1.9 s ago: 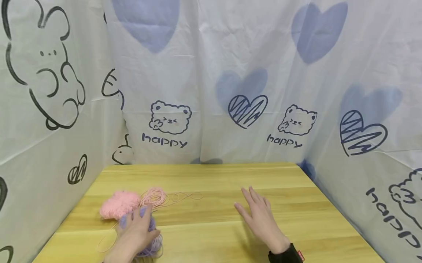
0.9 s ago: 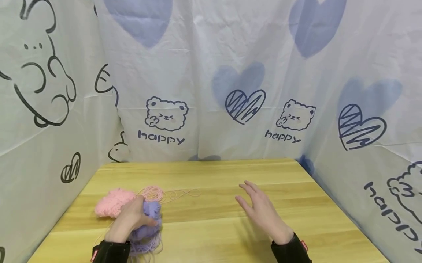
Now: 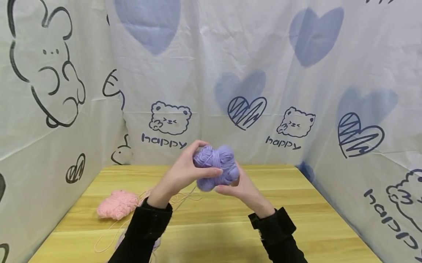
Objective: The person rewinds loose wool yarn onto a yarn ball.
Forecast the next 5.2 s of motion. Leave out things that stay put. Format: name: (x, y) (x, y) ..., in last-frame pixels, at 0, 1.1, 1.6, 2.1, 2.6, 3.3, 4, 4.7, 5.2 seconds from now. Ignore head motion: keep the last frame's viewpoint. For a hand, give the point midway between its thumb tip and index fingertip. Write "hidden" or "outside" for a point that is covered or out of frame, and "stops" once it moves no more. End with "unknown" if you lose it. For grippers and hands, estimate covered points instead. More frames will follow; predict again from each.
purple yarn ball: (216, 168) (194, 150) (185, 154) (201, 168) (213, 193) (213, 188) (193, 157) (209, 186) (210, 194)
left hand: (213, 161) (190, 147) (178, 152) (202, 168) (213, 193) (208, 187) (188, 157) (208, 190) (205, 194)
right hand: (215, 171) (212, 181) (215, 192) (217, 194) (224, 188) (220, 182) (212, 190) (223, 184) (221, 186)

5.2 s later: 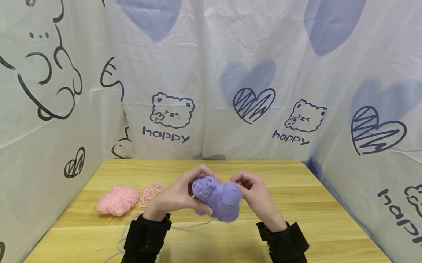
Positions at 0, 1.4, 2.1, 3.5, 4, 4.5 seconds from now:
purple yarn ball: (217, 198) (201, 168) (216, 203) (209, 174) (211, 186) (215, 198)
left hand: (211, 197) (201, 174) (214, 205) (206, 178) (207, 189) (212, 200)
right hand: (227, 186) (213, 200) (228, 187) (217, 189) (224, 186) (228, 185)

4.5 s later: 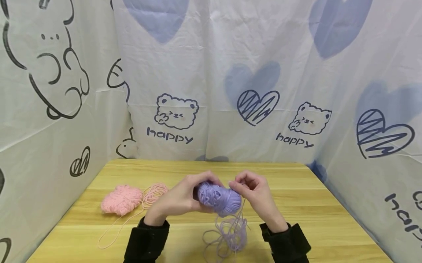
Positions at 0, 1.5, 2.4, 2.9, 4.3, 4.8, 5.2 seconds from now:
purple yarn ball: (219, 198) (215, 182) (199, 162) (182, 156) (215, 199) (219, 202) (217, 193)
left hand: (216, 200) (209, 183) (195, 162) (180, 158) (211, 201) (214, 204) (212, 193)
right hand: (231, 186) (225, 191) (216, 195) (222, 211) (231, 190) (228, 189) (226, 195)

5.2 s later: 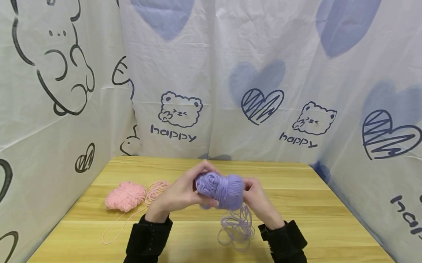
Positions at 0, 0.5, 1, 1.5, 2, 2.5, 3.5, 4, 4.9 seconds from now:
purple yarn ball: (220, 191) (214, 173) (214, 170) (220, 181) (223, 196) (225, 200) (195, 160) (213, 169) (219, 175)
left hand: (216, 191) (208, 172) (212, 173) (217, 184) (220, 197) (221, 203) (188, 162) (207, 166) (216, 178)
right hand: (229, 193) (222, 191) (222, 192) (228, 190) (233, 188) (233, 189) (225, 197) (216, 185) (230, 185)

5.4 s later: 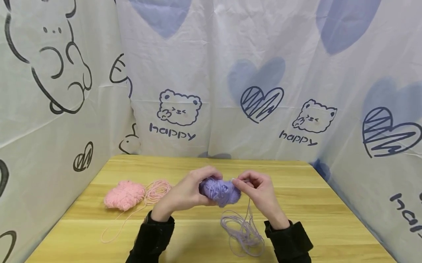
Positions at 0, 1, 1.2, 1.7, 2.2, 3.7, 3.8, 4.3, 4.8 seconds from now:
purple yarn ball: (220, 191) (213, 173) (212, 170) (218, 172) (220, 189) (217, 174) (217, 174) (211, 171) (220, 189)
left hand: (219, 194) (207, 173) (206, 169) (215, 175) (216, 191) (211, 169) (213, 169) (211, 173) (219, 191)
right hand: (233, 184) (220, 193) (220, 191) (223, 190) (231, 187) (226, 191) (225, 190) (226, 189) (232, 185)

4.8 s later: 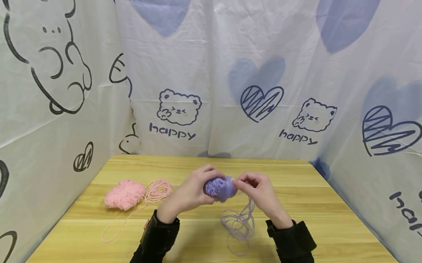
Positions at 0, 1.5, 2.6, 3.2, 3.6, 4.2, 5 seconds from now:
purple yarn ball: (220, 188) (220, 178) (212, 171) (204, 157) (216, 168) (225, 197) (214, 173)
left hand: (220, 191) (216, 173) (206, 169) (194, 159) (204, 164) (224, 188) (210, 167)
right hand: (233, 185) (236, 190) (238, 180) (217, 197) (222, 193) (234, 188) (235, 186)

